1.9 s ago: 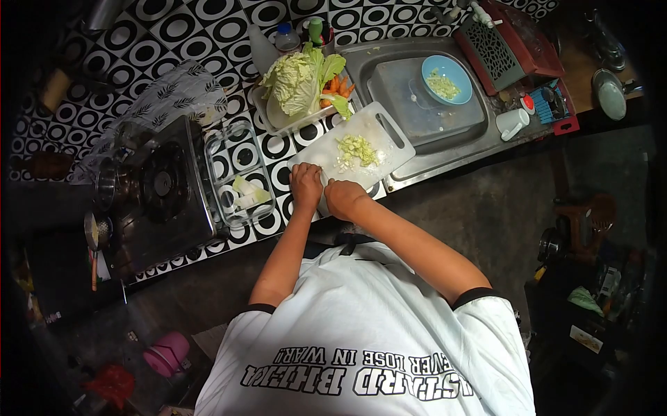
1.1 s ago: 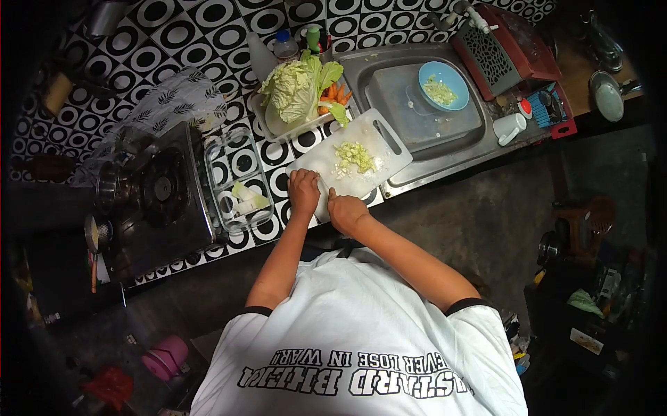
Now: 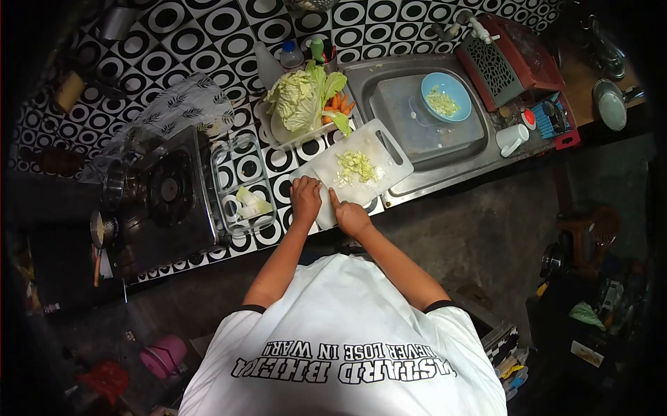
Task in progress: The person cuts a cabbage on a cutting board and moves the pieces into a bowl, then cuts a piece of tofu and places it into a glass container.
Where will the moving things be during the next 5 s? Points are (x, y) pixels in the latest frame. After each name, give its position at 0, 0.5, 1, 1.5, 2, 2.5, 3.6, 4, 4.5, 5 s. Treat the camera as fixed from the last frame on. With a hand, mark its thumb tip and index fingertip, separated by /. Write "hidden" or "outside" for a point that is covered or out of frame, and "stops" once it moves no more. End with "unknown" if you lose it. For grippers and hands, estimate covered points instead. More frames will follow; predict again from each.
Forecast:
right hand: (341, 213)/(333, 189) (348, 223)/(345, 197) (340, 217)/(337, 193) (331, 212)/(330, 193) (329, 214)/(328, 194) (331, 217)/(329, 194) (333, 225)/(330, 197) (336, 225)/(332, 196) (332, 221)/(331, 194) (330, 217)/(330, 192)

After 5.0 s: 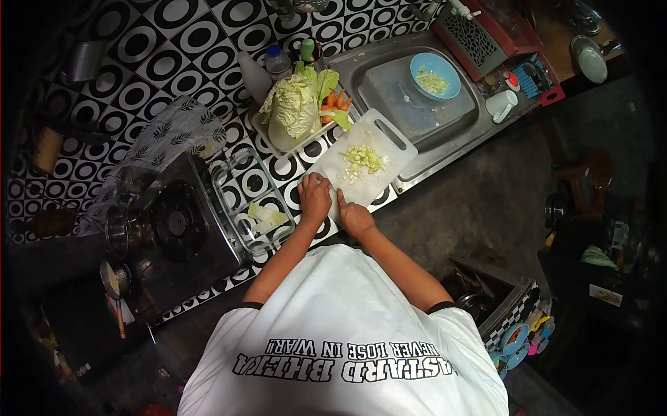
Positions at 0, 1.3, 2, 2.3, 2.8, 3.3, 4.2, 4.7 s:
right hand: (346, 214)/(342, 189) (349, 207)/(346, 188) (346, 210)/(342, 191) (345, 212)/(342, 192) (348, 213)/(344, 194) (351, 217)/(344, 194) (349, 223)/(346, 198) (350, 227)/(346, 200)

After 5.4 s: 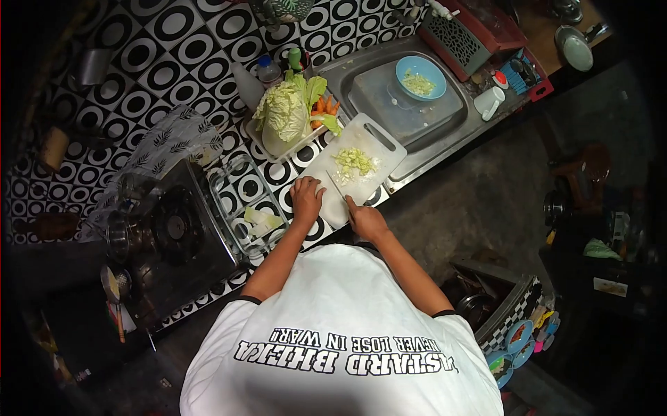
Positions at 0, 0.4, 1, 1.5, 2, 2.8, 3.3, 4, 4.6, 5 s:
kitchen knife with dark handle: (342, 193) (335, 199) (353, 193) (339, 210) (319, 212) (296, 204) (301, 201) (303, 199) (304, 197) (316, 174)
white cabbage stem piece: (260, 230) (260, 230) (260, 230) (260, 230) (254, 208) (246, 176) (250, 177) (230, 163) (250, 192) (287, 189)
left hand: (323, 190)/(320, 183) (322, 208)/(309, 183) (323, 210)/(312, 187) (284, 222)/(281, 214) (264, 230)/(259, 219) (243, 177)/(246, 170) (254, 182)/(251, 176) (231, 170)/(228, 157) (247, 182)/(240, 173) (283, 187)/(277, 181)
right hand: (353, 217)/(350, 196) (347, 219)/(341, 199) (361, 210)/(360, 194) (350, 222)/(347, 213) (328, 224)/(326, 214) (302, 216)/(303, 206) (305, 213)/(306, 202) unknown

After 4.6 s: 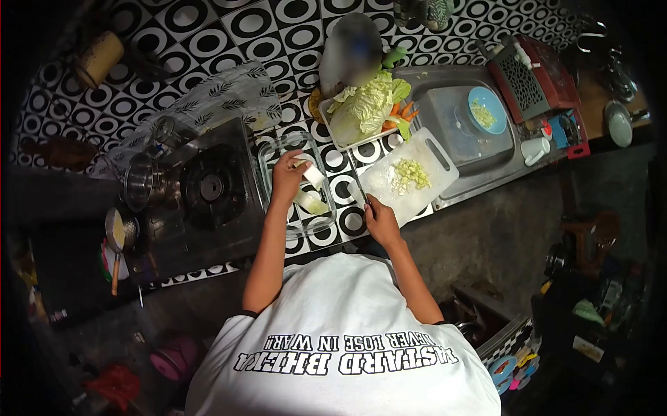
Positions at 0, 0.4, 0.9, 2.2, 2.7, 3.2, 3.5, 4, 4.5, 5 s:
kitchen knife with dark handle: (363, 192) (378, 173) (383, 189) (396, 206) (390, 209) (392, 206) (393, 205) (391, 206) (388, 201) (386, 202)
white cabbage stem piece: (311, 173) (349, 180) (365, 207) (378, 215) (376, 218) (377, 214) (375, 212) (375, 211) stops
left hand: (310, 162)/(303, 150) (345, 177)/(338, 169) (359, 203)/(357, 199) (382, 215)/(368, 212) (381, 218)/(367, 215) (381, 215)/(369, 211) (380, 213)/(367, 209) (379, 212)/(367, 209) stops
right hand: (367, 205)/(368, 196) (389, 188)/(384, 183) (397, 194)/(391, 189) (413, 207)/(398, 202) (412, 207)/(393, 204) (417, 207)/(396, 202) (417, 207)/(397, 201) (417, 208)/(395, 200) (413, 203)/(391, 196) (408, 204)/(389, 197)

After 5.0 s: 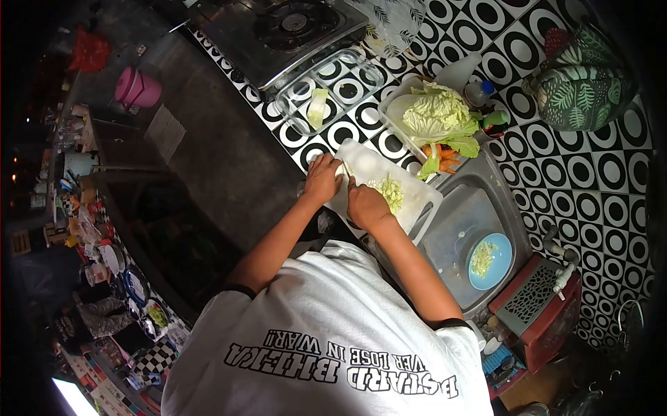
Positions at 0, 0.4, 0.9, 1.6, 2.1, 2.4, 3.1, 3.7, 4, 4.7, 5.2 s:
white cabbage stem piece: (340, 171) (340, 170) (340, 170) (339, 170) (340, 170) (339, 170) (347, 162) (356, 158) (357, 163) stops
left hand: (340, 177)/(340, 164) (340, 177)/(340, 164) (341, 176)/(341, 164) (340, 175)/(340, 163) (340, 176)/(341, 163) (340, 176)/(341, 165) (345, 169)/(348, 157) (351, 165)/(359, 153) (351, 169)/(362, 159) stops
right hand: (355, 200)/(355, 179) (354, 200)/(354, 184) (356, 202)/(355, 181) (350, 202)/(353, 194) (350, 197)/(353, 195) (349, 198)/(352, 196) (348, 215)/(357, 187) (339, 210)/(355, 185) (328, 210)/(349, 188) (329, 210)/(349, 186) (333, 208)/(355, 187)

